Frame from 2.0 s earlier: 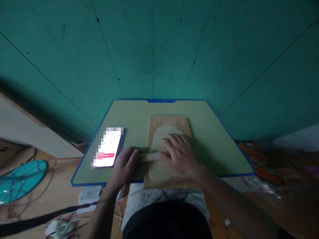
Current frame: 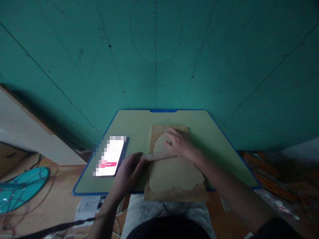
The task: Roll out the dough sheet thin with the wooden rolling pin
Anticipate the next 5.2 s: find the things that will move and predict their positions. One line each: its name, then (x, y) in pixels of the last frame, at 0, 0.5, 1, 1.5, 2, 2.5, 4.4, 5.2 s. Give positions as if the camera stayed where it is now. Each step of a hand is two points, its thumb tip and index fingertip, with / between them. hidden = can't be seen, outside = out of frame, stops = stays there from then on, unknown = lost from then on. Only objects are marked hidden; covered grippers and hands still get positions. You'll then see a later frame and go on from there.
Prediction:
wooden rolling pin: (165, 155) (166, 158) (166, 162) (164, 151) (168, 162) (166, 155) hidden (165, 144)
left hand: (143, 160)/(143, 155) (143, 165)/(143, 157) (147, 165)/(145, 159) (142, 161)/(141, 152) (144, 161)/(145, 159) (143, 160)/(142, 151) (153, 170)/(149, 158) (154, 170)/(150, 159)
right hand: (165, 141)/(164, 137) (168, 148)/(167, 147) (163, 162)/(166, 149) (167, 135)/(166, 135) (168, 163)/(168, 150) (157, 159)/(158, 142) unknown

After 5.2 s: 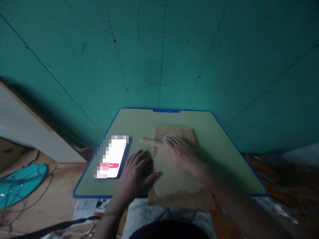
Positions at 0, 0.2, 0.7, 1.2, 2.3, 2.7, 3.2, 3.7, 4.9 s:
wooden rolling pin: (168, 146) (172, 155) (172, 139) (179, 161) (186, 157) (181, 154) (184, 166) (179, 163) (143, 140)
left hand: (157, 173)/(152, 161) (157, 173)/(153, 161) (156, 173)/(152, 161) (155, 173)/(149, 156) (182, 163)/(179, 151) (180, 150)/(172, 146) (178, 187)/(172, 159) (160, 161)/(159, 156) (147, 163)/(139, 162)
right hand: (169, 148)/(163, 142) (174, 159)/(168, 152) (165, 143)/(166, 133) (177, 163)/(172, 157) (185, 157)/(181, 150) (189, 151)/(188, 143) (194, 176)/(191, 162) (188, 174)/(189, 155) (194, 189)/(196, 168)

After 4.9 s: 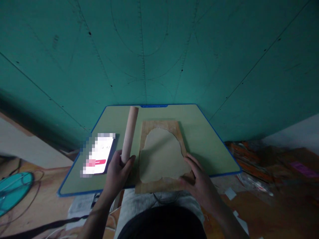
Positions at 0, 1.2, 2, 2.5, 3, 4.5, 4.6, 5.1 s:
wooden rolling pin: (129, 135) (131, 135) (144, 139) (162, 165) (162, 150) (162, 154) (162, 149) (162, 147)
left hand: (134, 156)/(127, 157) (135, 157)/(127, 157) (137, 161)/(135, 161) (152, 168)/(155, 158) (153, 140)/(151, 135) (158, 143)/(155, 141) (158, 137)/(155, 137) (155, 133)/(153, 131)
right hand: (180, 175)/(182, 157) (190, 180)/(188, 165) (197, 170)/(195, 155) (179, 158)/(174, 148) (174, 133)/(173, 127) (165, 149)/(167, 139) (165, 140)/(167, 133) (167, 136)/(166, 133)

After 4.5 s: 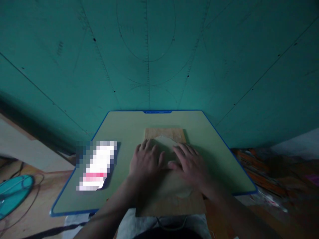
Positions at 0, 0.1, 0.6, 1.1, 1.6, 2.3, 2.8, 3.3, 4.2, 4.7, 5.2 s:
wooden rolling pin: (165, 166) (166, 160) (165, 157) (165, 160) (164, 153) (167, 164) (166, 148) (167, 162) (167, 142) (169, 160) (168, 159)
left hand: (162, 154)/(158, 150) (162, 146)/(158, 145) (158, 142)/(157, 139) (161, 148)/(156, 140) (157, 138)/(154, 133) (167, 170)/(165, 156) (162, 136)/(160, 138) (162, 176)/(165, 162) (170, 139)/(162, 136) (173, 195)/(166, 160) (166, 191)/(172, 176)
right hand: (169, 161)/(171, 149) (170, 150)/(172, 142) (171, 146)/(170, 141) (170, 151)/(171, 144) (170, 140)/(170, 138) (171, 163)/(172, 153) (174, 134)/(173, 132) (177, 160)/(176, 152) (175, 133)/(175, 133) (179, 170)/(179, 156) (180, 169)/(179, 156)

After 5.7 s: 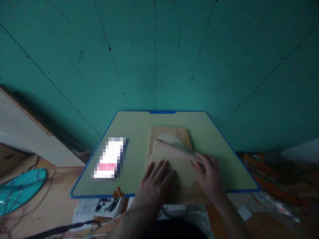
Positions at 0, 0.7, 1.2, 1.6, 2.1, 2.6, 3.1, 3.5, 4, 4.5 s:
left hand: (168, 183)/(174, 172) (166, 202)/(173, 182) (152, 189)/(159, 178) (132, 170)/(141, 165) (134, 176)/(140, 174) (130, 178)/(133, 178) (126, 185)/(132, 178) (144, 182)/(149, 171) (146, 184)/(148, 170) (137, 176)/(141, 169)
right hand: (195, 162)/(193, 155) (199, 164)/(197, 155) (197, 164)/(196, 156) (197, 165)/(195, 156) (197, 165)/(195, 156) (196, 164)/(195, 156) (197, 165)/(196, 156) (201, 163)/(199, 155) (202, 163)/(200, 155) (200, 166)/(197, 156)

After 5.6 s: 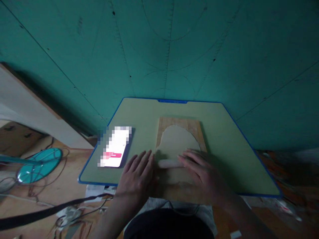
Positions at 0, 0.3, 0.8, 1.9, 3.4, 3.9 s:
wooden rolling pin: (170, 163) (169, 155) (170, 160) (171, 150) (168, 136) (170, 139)
left hand: (154, 172)/(156, 156) (164, 155)/(156, 137) (166, 168)/(155, 142) (170, 155)/(160, 134) (157, 122)/(155, 124) (158, 131)/(155, 135)
right hand: (187, 166)/(175, 158) (181, 153)/(176, 145) (182, 161)/(178, 147) (186, 141)/(181, 133) (180, 121)/(177, 117) (183, 129)/(179, 124)

